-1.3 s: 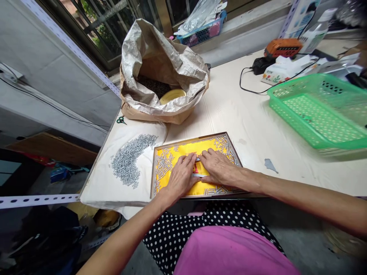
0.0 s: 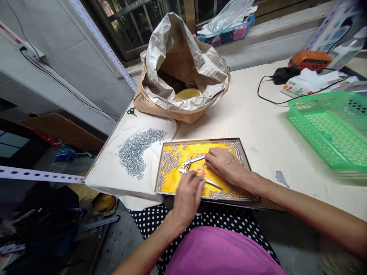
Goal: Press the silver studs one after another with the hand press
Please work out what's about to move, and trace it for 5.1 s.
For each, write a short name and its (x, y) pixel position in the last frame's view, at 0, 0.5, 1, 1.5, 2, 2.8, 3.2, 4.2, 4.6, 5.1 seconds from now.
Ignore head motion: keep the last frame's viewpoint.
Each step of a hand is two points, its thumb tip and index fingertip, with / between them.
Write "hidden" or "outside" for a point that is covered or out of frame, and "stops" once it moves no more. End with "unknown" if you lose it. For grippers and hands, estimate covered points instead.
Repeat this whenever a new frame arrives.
silver hand press pliers: (194, 170) (193, 172) (194, 172) (193, 174) (193, 172) (193, 173) (193, 173) (194, 174) (194, 174) (201, 172)
small silver stud: hidden hidden hidden hidden (156, 145) (185, 182) (185, 183) (186, 185) (184, 185) hidden
left hand: (202, 182)/(203, 179) (182, 181)/(178, 185) (159, 149)/(161, 153) (158, 145)/(160, 147) (158, 147)/(160, 148) (189, 181)/(184, 183) (189, 182)/(185, 187) (191, 185)/(181, 191) (187, 184)/(182, 188) (205, 178)/(206, 164)
right hand: (206, 163)/(208, 165) (204, 178)/(204, 179) (204, 177)/(206, 179) (205, 180)/(206, 181) (203, 177)/(205, 180) (206, 178)/(202, 179) (207, 178)/(203, 180) (206, 181)/(203, 161) (207, 180)/(203, 165) (210, 180)/(208, 165)

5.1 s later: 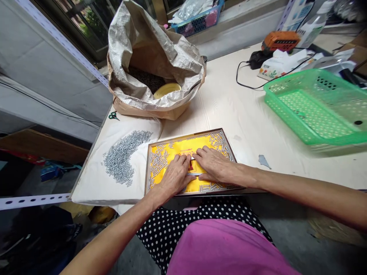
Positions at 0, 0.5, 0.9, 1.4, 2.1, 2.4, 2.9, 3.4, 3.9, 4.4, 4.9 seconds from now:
silver hand press pliers: (190, 170) (190, 169) (181, 171) (181, 172) (186, 166) stops
small silver stud: hidden hidden hidden hidden hidden hidden hidden (150, 146) (170, 172) (175, 176) (176, 176)
left hand: (194, 175)/(193, 161) (194, 173)/(193, 168) (210, 188)/(210, 182) (174, 181)/(169, 185) (145, 157)/(147, 156) (144, 145)/(147, 145) (145, 144)/(148, 147) (150, 149)/(151, 151) (170, 172)/(172, 175) (177, 174)/(175, 178) (177, 173)/(175, 178)
right hand: (199, 176)/(195, 162) (198, 170)/(196, 165) (195, 152)/(197, 155) (196, 183)/(197, 180) (198, 168)/(202, 171) (198, 169)/(202, 171) (197, 168)/(202, 171) (198, 168)/(201, 171) (199, 168)/(200, 169) (202, 169)/(198, 173) (201, 170)/(198, 173)

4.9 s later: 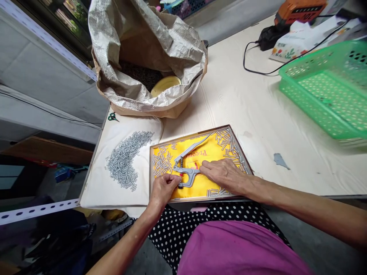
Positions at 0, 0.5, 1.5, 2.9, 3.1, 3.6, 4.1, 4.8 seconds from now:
left hand: (181, 177)/(179, 181) (181, 179)/(179, 186) (186, 179)/(179, 172) (210, 187)/(210, 183) (183, 181)/(178, 187) (176, 182)/(172, 189) (140, 157)/(143, 157) (130, 152)/(133, 152)
right hand: (208, 172)/(204, 175) (203, 178)/(197, 159) (205, 170)/(201, 156) (199, 152)/(201, 153) (201, 183)/(204, 176) (199, 177)/(204, 181) (206, 175)/(210, 178) (206, 174)/(209, 177)

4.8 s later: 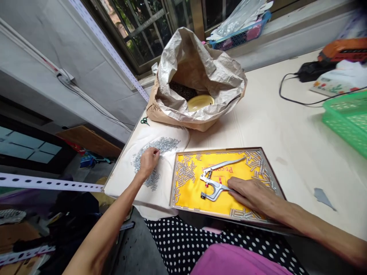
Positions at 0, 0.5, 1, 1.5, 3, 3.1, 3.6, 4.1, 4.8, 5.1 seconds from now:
small silver stud: (157, 153) (205, 188) (205, 191) (205, 192) hidden hidden hidden hidden hidden hidden
left hand: (160, 153)/(161, 154) (205, 187)/(204, 191) (205, 191)/(203, 196) (205, 191)/(203, 197) (226, 189)/(225, 176) (231, 197)/(231, 183) (215, 192)/(212, 192) (195, 192)/(193, 198) (162, 159)/(164, 163) (165, 159)/(167, 161)
right hand: (232, 190)/(235, 196) (234, 189)/(230, 193) (230, 187)/(228, 189) (231, 190)/(221, 164) (228, 186)/(223, 170) (229, 180)/(221, 167) (226, 172)/(226, 171) (231, 188)/(233, 192) stops

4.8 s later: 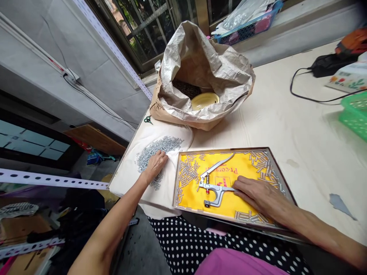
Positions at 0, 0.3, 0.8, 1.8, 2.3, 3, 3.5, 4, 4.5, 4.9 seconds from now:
silver hand press pliers: (216, 183) (215, 184) (217, 184) (217, 187) (217, 188) (215, 187) (224, 186) (217, 183) (217, 189) (215, 188)
small silver stud: hidden hidden (207, 190) (209, 200) (209, 201) (208, 201) hidden hidden hidden hidden
left hand: (165, 159)/(167, 163) (168, 159)/(169, 162) (208, 190)/(206, 193) (212, 200)/(205, 206) (211, 199)/(206, 207) (208, 199)/(205, 208) (231, 192)/(230, 178) (231, 194)/(233, 189) (210, 192)/(211, 192) (203, 196)/(200, 203)
right hand: (236, 191)/(236, 196) (235, 190)/(236, 195) (239, 191)/(236, 195) (241, 196)/(236, 198) (235, 199)/(225, 170) (235, 196)/(226, 170) (233, 189)/(233, 180) (233, 190)/(231, 177) (230, 188)/(233, 183) (228, 197)/(231, 201)

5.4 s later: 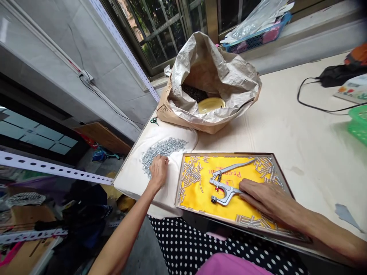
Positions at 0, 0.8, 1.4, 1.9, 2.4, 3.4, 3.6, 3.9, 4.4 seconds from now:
silver hand press pliers: (226, 184) (226, 184) (224, 184) (225, 186) (224, 187) (231, 187) (232, 188) (223, 183) (222, 189)
small silver stud: hidden (172, 162) (215, 194) (215, 198) (215, 198) hidden hidden hidden hidden
left hand: (168, 161)/(169, 162) (171, 164)/(172, 164) (215, 193)/(213, 195) (214, 197)/(215, 200) (213, 196)/(214, 200) (233, 194)/(235, 180) (233, 192)/(233, 190) (233, 196)/(236, 190) (222, 195)/(221, 195)
right hand: (240, 193)/(248, 200) (240, 193)/(243, 197) (244, 196)/(238, 198) (238, 196)/(236, 191) (243, 200)/(229, 168) (240, 193)/(238, 182) (239, 189)/(238, 191) (239, 194)/(237, 179) (238, 181)/(240, 180)

